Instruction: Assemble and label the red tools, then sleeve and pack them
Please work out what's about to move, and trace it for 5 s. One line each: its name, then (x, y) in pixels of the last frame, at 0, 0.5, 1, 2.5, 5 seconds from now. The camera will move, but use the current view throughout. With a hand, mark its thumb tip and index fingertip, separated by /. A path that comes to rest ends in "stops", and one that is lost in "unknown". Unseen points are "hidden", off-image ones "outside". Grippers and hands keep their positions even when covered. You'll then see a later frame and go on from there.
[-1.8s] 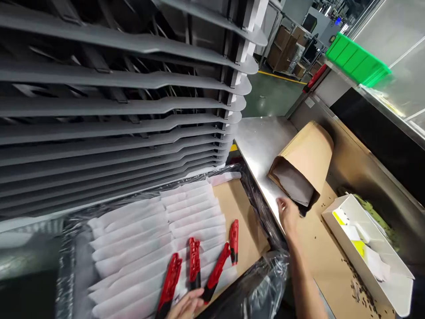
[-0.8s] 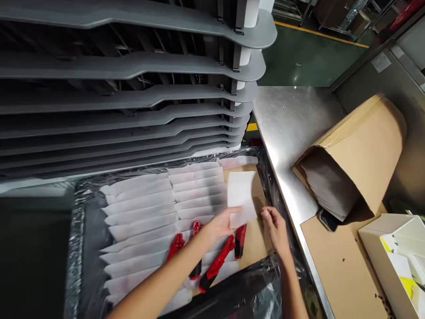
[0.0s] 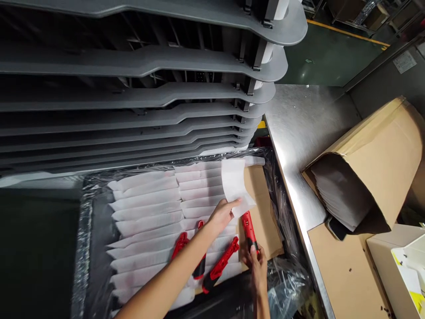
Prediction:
red and black tool: (250, 234) (271, 238) (261, 239) (258, 259) hidden
white protective sleeve: (236, 186) (242, 185) (240, 186) (259, 239) (245, 173)
left hand: (245, 200)/(243, 196) (251, 197)/(248, 196) (252, 198)/(250, 199) (256, 224)/(269, 237) (247, 232)/(256, 234)
right hand: (254, 244)/(251, 244) (274, 269)/(288, 258) (270, 273)/(276, 258) (273, 257)/(273, 262) (331, 177)/(328, 180)

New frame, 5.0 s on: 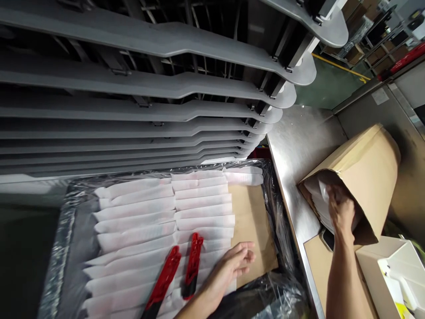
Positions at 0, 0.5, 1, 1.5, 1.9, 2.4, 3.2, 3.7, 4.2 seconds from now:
red and black tool: (218, 281) (218, 281) (217, 278) (264, 270) (259, 273) (254, 275) (263, 277) (261, 275) hidden
white protective sleeve: hidden (242, 197) (245, 199) (255, 204) (249, 202) (261, 214) (263, 248) (269, 261) (257, 244)
left hand: (249, 245)/(255, 246) (249, 214)/(248, 211) (251, 213)/(246, 214) (259, 219)/(255, 223) (256, 219)/(251, 224) (262, 228)/(258, 231) (266, 257)/(262, 266) (256, 251)/(266, 272) (260, 252)/(254, 251)
right hand: (327, 190)/(323, 193) (252, 262)/(250, 264) (213, 303)/(209, 307) (260, 300)/(264, 295) (256, 304)/(261, 297) (251, 299)/(258, 293) (281, 279)/(278, 272) (275, 270)/(270, 282) (277, 269)/(274, 257)

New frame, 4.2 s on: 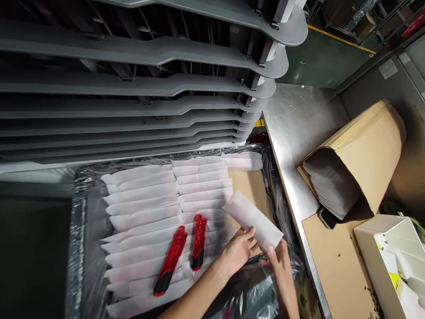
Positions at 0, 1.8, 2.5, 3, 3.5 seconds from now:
red and black tool: (198, 242) (198, 242) (196, 251) (231, 256) (259, 246)
white protective sleeve: (254, 221) (244, 171) stops
white protective sleeve: hidden hidden (224, 197) (232, 202) hidden
left hand: (258, 229)/(252, 228) (253, 229)/(257, 230) (228, 195)/(227, 194) (234, 198)/(232, 201) unknown
right hand: (274, 243)/(272, 234) (329, 167)/(324, 171) (200, 260)/(208, 261) (233, 278)/(238, 272) (259, 273)/(268, 266)

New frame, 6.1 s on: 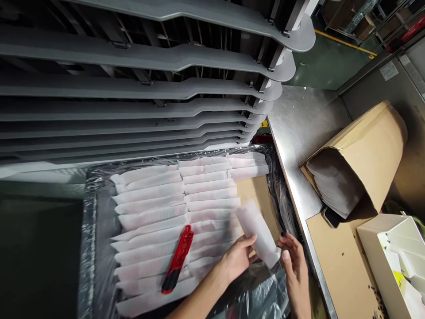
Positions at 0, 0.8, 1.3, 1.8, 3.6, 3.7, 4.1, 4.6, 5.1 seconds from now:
red and black tool: (178, 259) (178, 259) (178, 259) (178, 259) hidden (257, 262) (254, 254) (256, 257) (256, 266)
white protective sleeve: (258, 233) (252, 195) (249, 181) stops
white protective sleeve: hidden hidden hidden hidden (243, 203) (246, 207) (248, 213) (255, 218) (258, 225)
left hand: (258, 236)/(256, 237) (253, 247)/(253, 239) (250, 246)/(251, 240) (245, 242)/(247, 238) (244, 201)/(240, 208) (247, 204)/(240, 212) (251, 210)/(247, 217) (251, 214)/(251, 223) (258, 229)/(259, 227)

